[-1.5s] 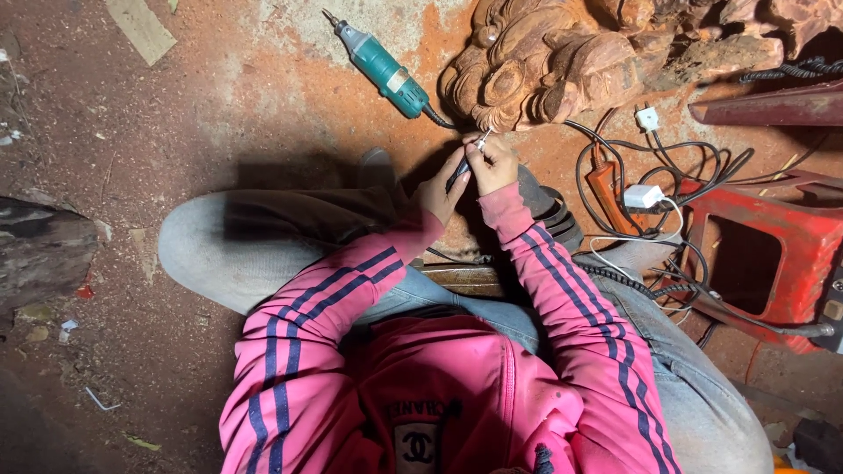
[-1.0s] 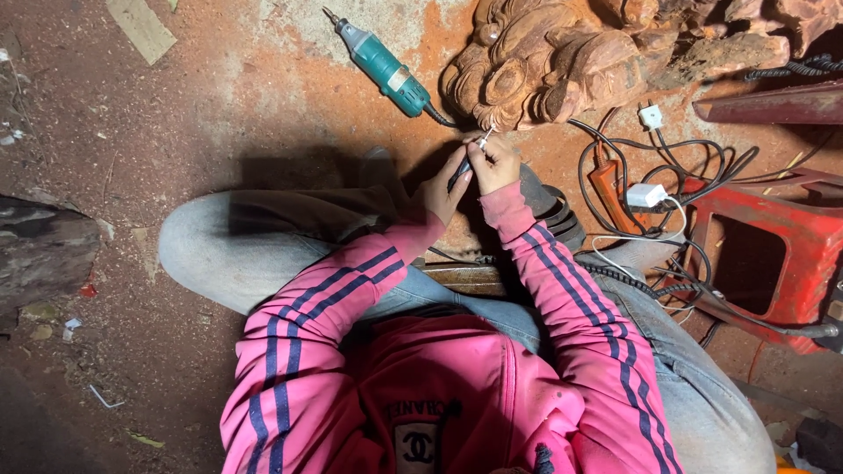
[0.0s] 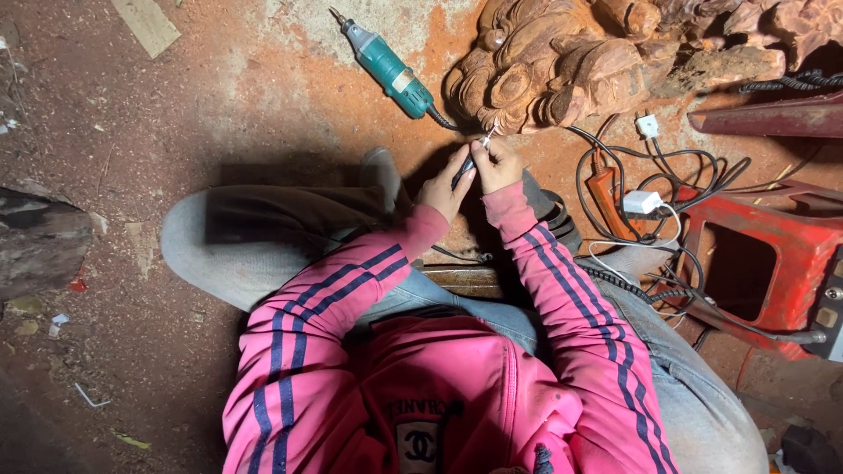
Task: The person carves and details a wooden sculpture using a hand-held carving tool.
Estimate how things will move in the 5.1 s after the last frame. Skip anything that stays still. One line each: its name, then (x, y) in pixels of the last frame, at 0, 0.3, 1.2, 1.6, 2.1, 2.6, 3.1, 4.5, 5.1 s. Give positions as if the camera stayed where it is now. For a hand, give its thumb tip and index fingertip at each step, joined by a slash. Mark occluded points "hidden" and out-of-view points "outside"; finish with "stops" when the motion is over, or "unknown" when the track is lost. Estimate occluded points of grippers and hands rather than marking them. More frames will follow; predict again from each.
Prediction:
left hand: (471, 175)/(468, 149) (472, 175)/(469, 150) (480, 174)/(478, 148) (480, 174)/(479, 147) (479, 173)/(477, 146) (479, 171)/(477, 144) (482, 173)/(480, 145) (469, 163)/(466, 137) (463, 167)/(455, 137)

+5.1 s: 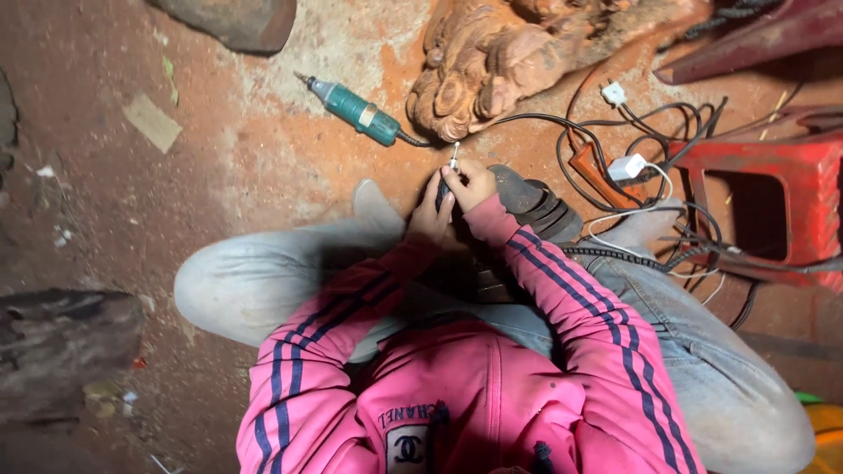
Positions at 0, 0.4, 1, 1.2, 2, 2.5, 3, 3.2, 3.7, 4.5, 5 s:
black pen-shaped rotary carving tool: (445, 183) (447, 176) (455, 157) (455, 153) (459, 148) (463, 149) (460, 150) (458, 150) (461, 151) stops
left hand: (450, 193)/(438, 168) (450, 190)/(442, 162) (452, 174)/(453, 146) (453, 171)/(453, 142) (459, 169)/(457, 139) (460, 169)/(459, 139) (460, 171)/(459, 137) (457, 171)/(455, 139) (457, 174)/(455, 142) (463, 174)/(458, 141) (464, 175)/(459, 143)
right hand: (442, 168)/(453, 183) (447, 162)/(450, 175) (462, 132)/(465, 146) (464, 128)/(466, 142) (465, 125)/(466, 141) (467, 124)/(466, 139) (465, 127)/(460, 136) (463, 130)/(460, 142) (466, 130)/(465, 146) stops

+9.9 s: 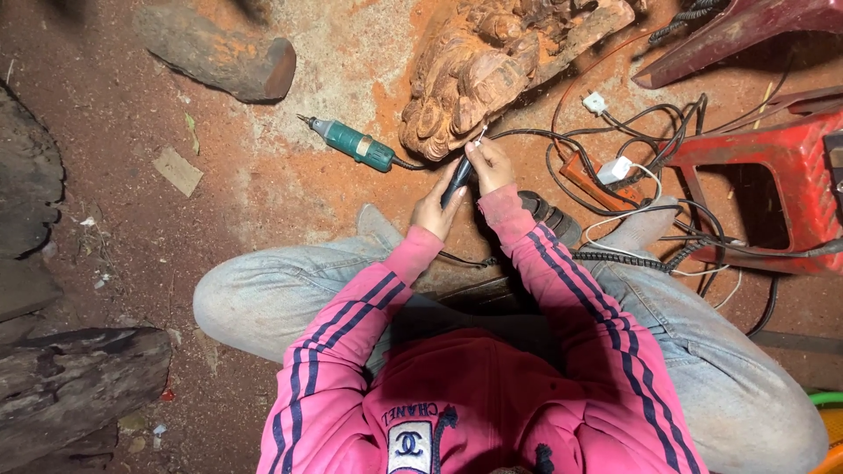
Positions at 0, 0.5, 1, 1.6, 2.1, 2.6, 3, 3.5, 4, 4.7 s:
black pen-shaped rotary carving tool: (462, 169) (461, 165) (474, 164) (476, 165) (472, 164) (470, 163) (470, 165) (473, 187) (472, 194) (467, 196)
left hand: (465, 191)/(458, 160) (463, 190)/(456, 159) (474, 187)/(468, 156) (478, 189)/(470, 159) (474, 187)/(467, 159) (470, 187)/(463, 159) (471, 186)/(463, 158) (476, 208)/(464, 181) (476, 213)/(464, 189) (472, 215)/(459, 194)
right hand: (466, 147)/(466, 160) (465, 145)/(466, 158) (478, 141)/(475, 157) (482, 141)/(481, 161) (477, 142)/(476, 158) (474, 142)/(476, 157) (474, 141)/(472, 157) (470, 163)/(470, 173) (466, 169)/(469, 178) (461, 173)/(466, 181)

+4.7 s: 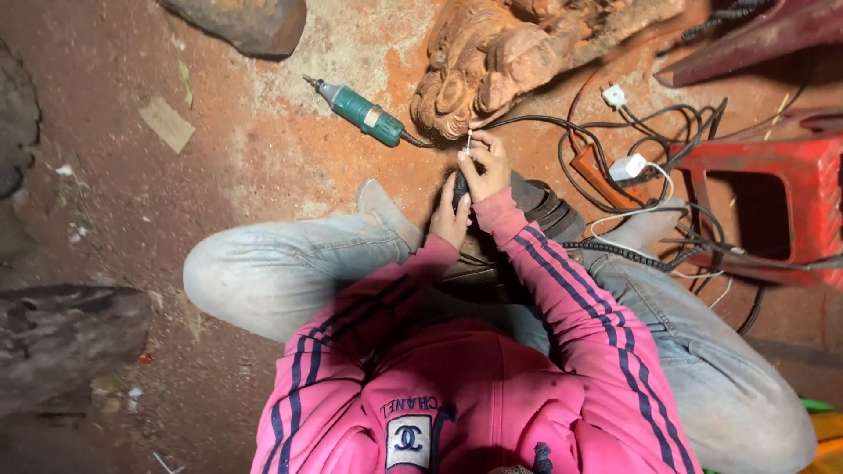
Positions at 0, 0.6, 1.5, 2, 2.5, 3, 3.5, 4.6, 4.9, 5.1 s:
black pen-shaped rotary carving tool: (462, 178) (464, 177) (468, 177) (470, 177) (467, 178) (473, 175) (474, 171) stops
left hand: (465, 198)/(453, 174) (467, 197)/(460, 175) (472, 197)/(464, 174) (474, 198)/(465, 175) (472, 198)/(461, 173) (476, 196)/(469, 173) (476, 192)/(469, 168) stops
right hand: (458, 152)/(463, 162) (461, 148)/(466, 161) (465, 148)/(468, 157) (466, 151)/(470, 156) (461, 154)/(469, 161) (469, 146)/(475, 158) (470, 144)/(476, 158) (477, 138)/(482, 156) stops

